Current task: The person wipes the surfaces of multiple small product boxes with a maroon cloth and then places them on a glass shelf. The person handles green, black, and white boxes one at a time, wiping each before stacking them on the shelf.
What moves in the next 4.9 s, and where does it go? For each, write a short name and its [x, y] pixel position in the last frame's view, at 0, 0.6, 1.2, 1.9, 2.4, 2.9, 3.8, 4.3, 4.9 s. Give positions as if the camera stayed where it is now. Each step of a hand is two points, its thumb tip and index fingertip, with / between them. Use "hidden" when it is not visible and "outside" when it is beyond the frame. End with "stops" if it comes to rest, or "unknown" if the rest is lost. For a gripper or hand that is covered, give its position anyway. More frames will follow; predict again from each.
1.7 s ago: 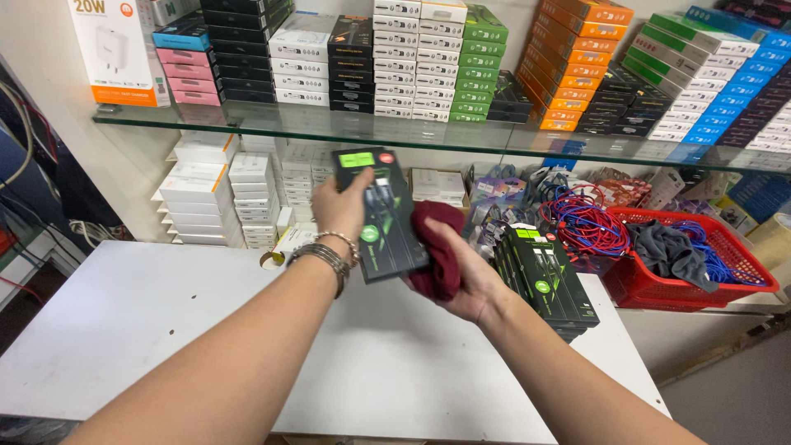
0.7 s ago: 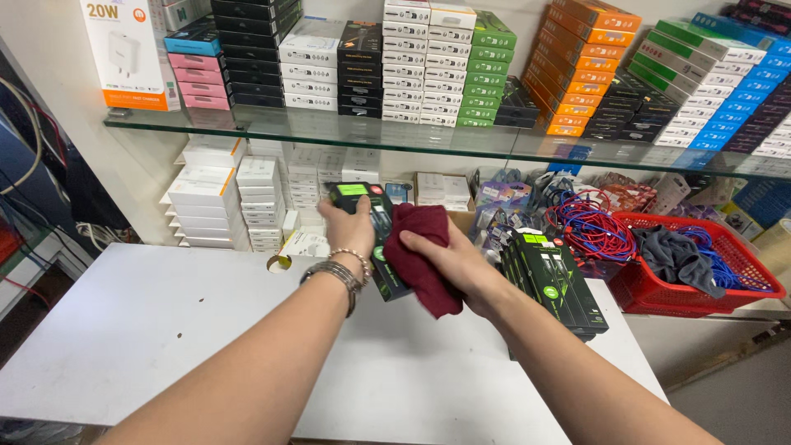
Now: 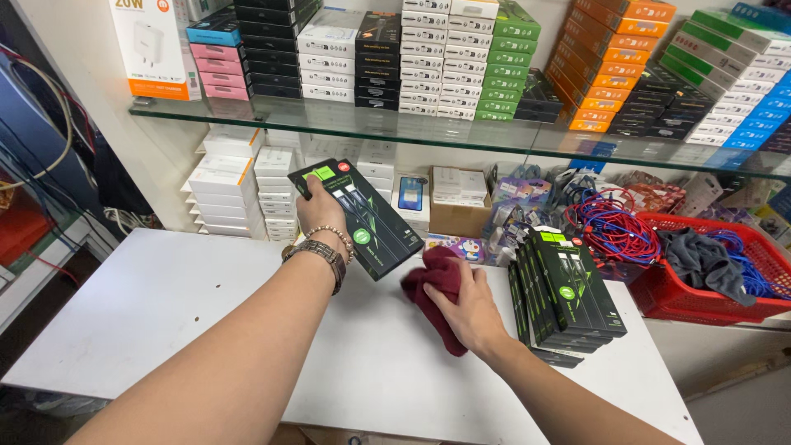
maroon cloth: [436, 294] [450, 316] stops
black and green cable box: [358, 219] [438, 210] [553, 111] [545, 99] [542, 86] [534, 67] [544, 73] stops
black and green cable box: [575, 281] [575, 281] [575, 281] [575, 281] [575, 281] [575, 281] [575, 281] [588, 281] [453, 252]
left hand: [310, 180]/[324, 193] [434, 184]/[427, 178] [525, 144]/[518, 138] [535, 110]/[527, 111] [535, 95]/[533, 108] [516, 67]/[500, 39] [559, 178]/[550, 181] [566, 255]/[555, 264] [424, 215]/[439, 218]
right hand: [426, 292]/[447, 261] [477, 253]/[469, 236] [586, 146]/[579, 139] [587, 107]/[582, 108] [574, 104]/[578, 101] [555, 53]/[554, 41] [605, 152]/[589, 149] [604, 262]/[597, 268] [476, 261]/[483, 245]

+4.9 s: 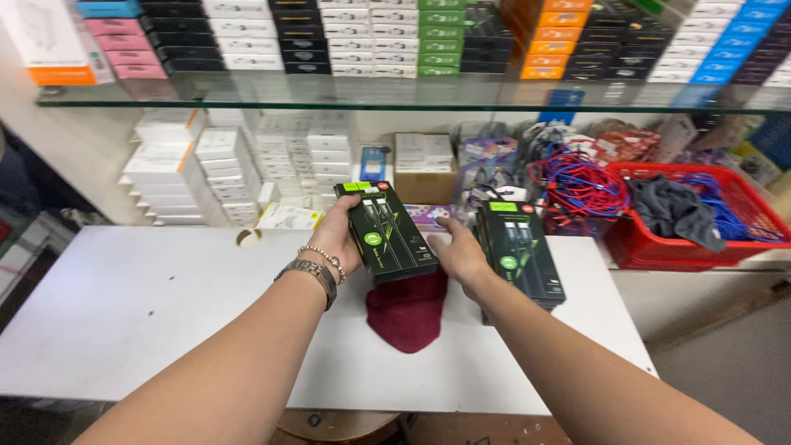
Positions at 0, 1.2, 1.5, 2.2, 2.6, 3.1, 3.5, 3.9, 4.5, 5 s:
maroon cloth: [407, 311] [420, 202] [427, 178] [364, 194] [372, 230] [368, 215] [362, 229] [383, 228] [398, 294] [398, 294]
black and green cable box: [387, 231] [369, 253] [360, 217] [329, 239] [322, 183] [306, 164] [281, 180] [305, 214] [356, 197] [460, 107]
left hand: [357, 194]/[376, 195] [397, 207]/[406, 179] [371, 207]/[380, 184] [332, 144]/[295, 147] [323, 121]/[327, 134] [294, 138]/[353, 157] [217, 131]/[275, 141] [232, 205]/[270, 209] [341, 186]/[331, 174] [435, 153]/[434, 144]
right hand: [420, 237]/[432, 219] [415, 146]/[401, 152] [408, 139]/[406, 134] [344, 144]/[317, 158] [351, 187]/[328, 192] [319, 162]/[314, 184] [325, 213]/[325, 202] [356, 190]/[372, 184] [393, 222]/[386, 224] [479, 165]/[473, 148]

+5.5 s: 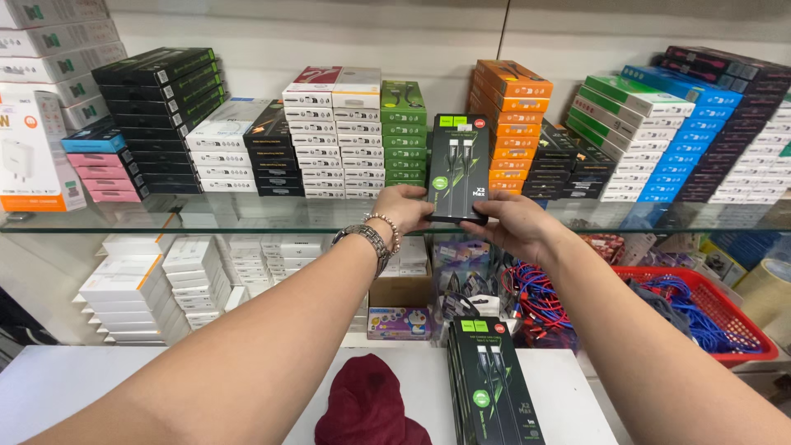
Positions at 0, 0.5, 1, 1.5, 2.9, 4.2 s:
maroon cloth: [367, 403] [367, 403] [367, 403] [367, 403] [367, 403] [420, 260]
black and green cable box: [459, 168] [446, 146] [447, 138] stops
black and green cable box: [493, 381] [493, 381] [493, 381] [493, 381] [475, 334] [339, 342]
left hand: [432, 208]/[427, 195] [432, 169]/[427, 169] [433, 164]/[438, 166] [438, 187]/[444, 192] [458, 302]/[457, 318] [313, 251]/[356, 289]
right hand: [478, 201]/[469, 201] [473, 164]/[476, 154] [461, 156]/[456, 153] [461, 174]/[455, 171] [492, 333]/[497, 317] [366, 276]/[395, 263]

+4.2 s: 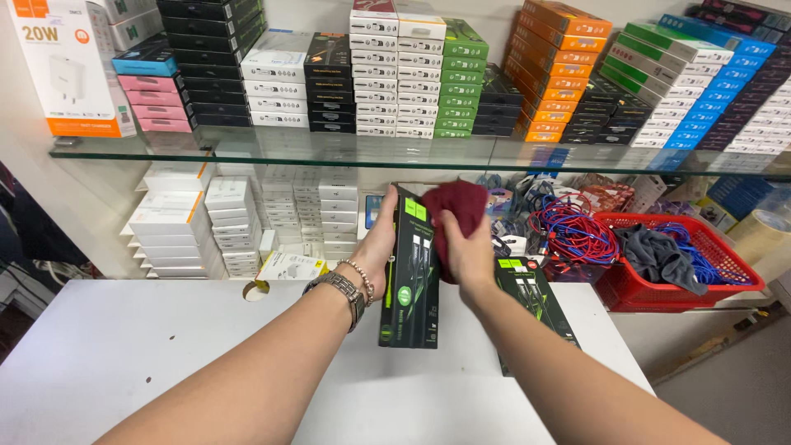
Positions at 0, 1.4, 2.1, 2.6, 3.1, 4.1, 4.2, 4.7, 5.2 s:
maroon cloth: [454, 210] [446, 228] [419, 227] [396, 290] [404, 246] [414, 332] [421, 350] stops
black and green cable box: [413, 269] [374, 294] [388, 278] [382, 224] [393, 264] [366, 264] [374, 262] [446, 231] [531, 150]
left hand: [390, 183]/[426, 222] [413, 210]/[414, 248] [392, 208]/[355, 202] [385, 168]/[371, 164] [393, 191]/[423, 212] [328, 232]/[331, 251] [340, 226]/[326, 241] [424, 202]/[403, 194] [473, 185]/[469, 182]
right hand: [442, 207]/[462, 198] [463, 207]/[435, 214] [410, 215]/[393, 220] [406, 242]/[380, 252] [412, 236]/[403, 237] [425, 366]/[432, 312] [437, 396]/[433, 354] [467, 263]/[451, 257] [533, 192]/[521, 185]

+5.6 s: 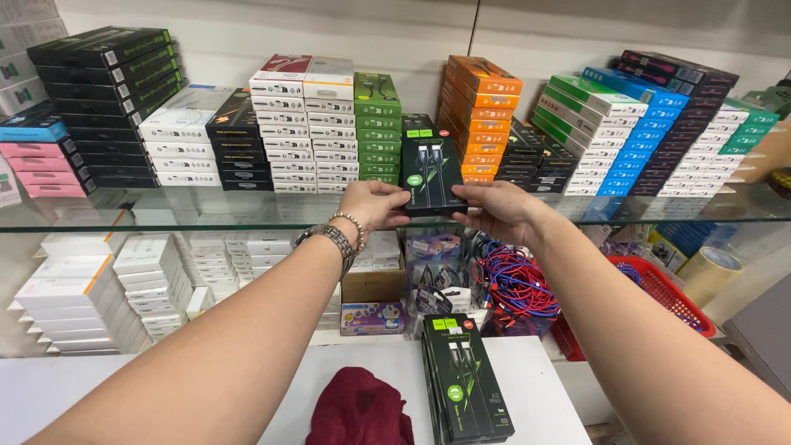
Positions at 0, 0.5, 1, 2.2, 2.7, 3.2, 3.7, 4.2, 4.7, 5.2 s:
maroon cloth: [358, 409] [358, 409] [358, 409] [358, 409] [371, 426] [309, 314] [313, 289] [318, 295] [277, 298] [344, 335]
black and green cable box: [431, 171] [423, 124] [419, 122] hidden [417, 133] stops
black and green cable box: [467, 377] [467, 377] [467, 377] [462, 352] [299, 347] [246, 419] [228, 422] [239, 426] [284, 392] [227, 348]
left hand: [406, 194]/[404, 195] [401, 160]/[397, 164] [412, 166]/[407, 148] [455, 314]/[446, 323] [303, 320]/[301, 310] [275, 363]/[275, 341] [262, 365]/[258, 328] [253, 375]/[262, 334] [208, 278]/[246, 277] [166, 275]/[202, 282]
right hand: [456, 186]/[450, 190] [450, 145]/[456, 138] [427, 160]/[430, 144] [474, 328]/[476, 329] outside/[356, 382] [285, 319]/[301, 295] [284, 289]/[286, 284] [274, 304]/[299, 284] [218, 321]/[238, 302] [293, 341]/[303, 320]

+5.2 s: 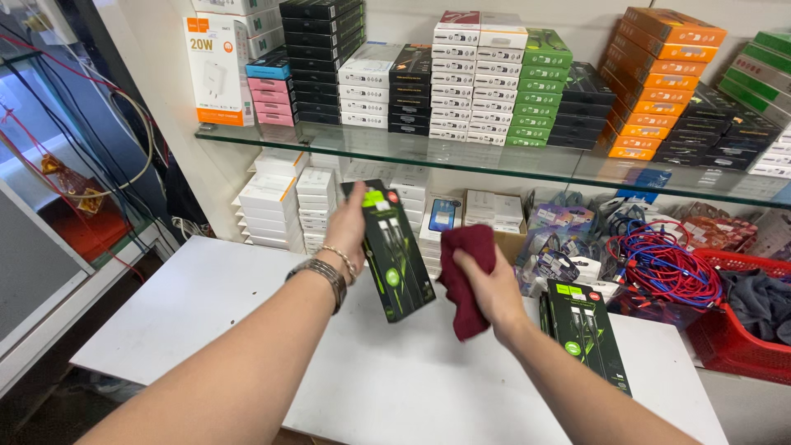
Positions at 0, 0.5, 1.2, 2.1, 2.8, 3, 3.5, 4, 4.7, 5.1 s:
maroon cloth: [466, 277] [495, 229] [456, 253] [454, 354] stops
black and green cable box: [391, 251] [451, 271] [408, 263] [464, 248] [619, 104] [608, 95] [601, 69] [601, 58] [599, 60] [604, 56]
left hand: [358, 184]/[376, 197] [446, 226]/[451, 208] [377, 259]/[385, 248] [454, 226]/[459, 218] [572, 157]/[569, 150] [575, 135]/[566, 137] [582, 86]/[568, 104] [563, 134]/[575, 71] [569, 129]/[573, 65] [579, 126]/[583, 58]
right hand: [452, 248]/[455, 240] [489, 198]/[486, 193] [450, 236]/[466, 223] [488, 296]/[478, 272] [630, 158]/[621, 148] [631, 129]/[617, 130] [624, 93]/[633, 81] [607, 110]/[610, 82] [601, 107]/[624, 70] [602, 109]/[631, 73]

